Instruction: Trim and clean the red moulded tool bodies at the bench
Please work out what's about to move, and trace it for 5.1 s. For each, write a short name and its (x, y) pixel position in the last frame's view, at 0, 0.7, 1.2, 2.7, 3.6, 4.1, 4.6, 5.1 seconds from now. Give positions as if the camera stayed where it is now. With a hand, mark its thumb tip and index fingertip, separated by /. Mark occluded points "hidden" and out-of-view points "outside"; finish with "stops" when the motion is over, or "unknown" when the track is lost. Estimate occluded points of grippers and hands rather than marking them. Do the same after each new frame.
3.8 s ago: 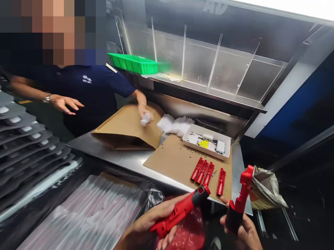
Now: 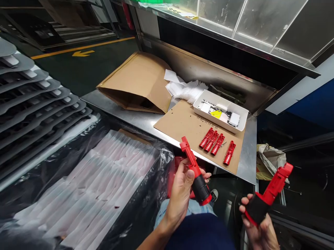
red and black moulded tool body: (196, 172) (191, 166) hidden (182, 181) hidden hidden hidden (232, 196)
red and black moulded tool body: hidden (247, 152) (212, 119) (201, 115) stops
metal nail clippers: (224, 144) (224, 144) hidden (225, 143) (247, 153) (248, 158) (249, 163) (298, 235)
left hand: (193, 167)/(193, 161) (190, 161)/(191, 155) unknown

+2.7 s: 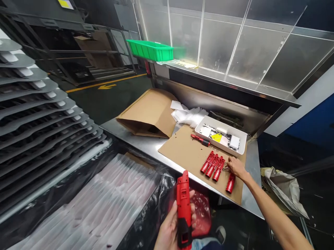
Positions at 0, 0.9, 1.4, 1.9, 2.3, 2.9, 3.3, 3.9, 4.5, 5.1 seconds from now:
red and black moulded tool body: (184, 210) hidden hidden hidden (231, 229) (232, 232) (229, 231) (220, 218) (220, 216) (223, 218)
metal nail clippers: (227, 167) (252, 180) (252, 186) (253, 191) outside outside outside (261, 245) (254, 237) (256, 228)
right hand: (227, 165)/(228, 164) (245, 178)/(245, 179) unknown

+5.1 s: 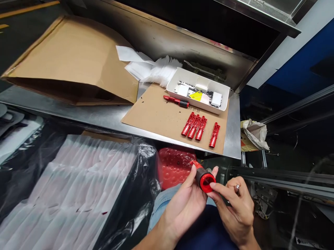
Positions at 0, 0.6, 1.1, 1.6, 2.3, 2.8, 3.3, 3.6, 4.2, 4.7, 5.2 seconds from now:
red and black moulded tool body: (202, 176) (204, 180) (187, 176) (178, 177) (166, 176) (167, 181) (172, 181) (178, 180) (191, 184) (189, 183) (178, 190)
metal nail clippers: (237, 189) (238, 205) hidden (242, 174) (225, 147) (226, 146) (235, 146) stops
left hand: (195, 169)/(201, 167) (195, 173)/(205, 177) (195, 183)/(190, 163) (191, 177)/(178, 157) (180, 174)/(163, 158) (185, 184)/(165, 159) (193, 185)/(178, 170) (202, 187)/(188, 172) (209, 197)/(189, 160) (205, 193)/(187, 168) (206, 187)/(191, 173)
right hand: (214, 188)/(211, 185) (218, 189)/(212, 191) (221, 204)/(218, 193) (229, 167)/(226, 165) (221, 146)/(223, 146) (222, 146)/(225, 143) (231, 151)/(227, 152) (232, 191)/(217, 180) (219, 201)/(214, 195) (220, 198)/(215, 194) (244, 159)/(240, 158)

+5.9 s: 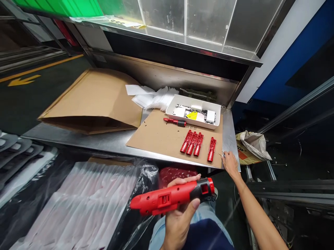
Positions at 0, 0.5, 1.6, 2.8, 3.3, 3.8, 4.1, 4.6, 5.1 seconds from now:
red and black moulded tool body: (173, 197) (176, 195) (193, 195) (194, 193) (195, 195) (196, 196) (190, 190) (181, 172) (180, 161)
metal nail clippers: (223, 156) (222, 158) (209, 213) hidden hidden (208, 224) (240, 173) (224, 145) (219, 144)
left hand: (197, 195)/(186, 183) (199, 197)/(191, 181) (187, 189)/(198, 181) (186, 193)/(199, 179) (188, 191)/(198, 182) (191, 192)/(201, 182) (182, 183)/(195, 176) (173, 167)/(187, 160) (188, 157)/(174, 152)
right hand: (222, 157)/(224, 154) (220, 156)/(222, 157) (220, 229)/(226, 216) unknown

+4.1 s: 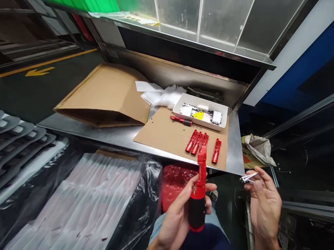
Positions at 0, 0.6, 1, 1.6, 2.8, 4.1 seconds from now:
red and black moulded tool body: (199, 191) (191, 172) (191, 161) (215, 156) (212, 158) (218, 152)
metal nail clippers: (249, 178) (229, 147) (223, 146) (229, 139) stops
left hand: (192, 183)/(204, 178) (183, 166)/(196, 161) (199, 158)/(184, 151) (212, 159)/(206, 148) (207, 159)/(213, 151) (219, 153)/(212, 147)
right hand: (255, 179)/(254, 168) (225, 147)/(227, 145) (227, 146)/(227, 144) (243, 147)/(240, 146) (244, 148)/(242, 154) (235, 152)/(231, 153)

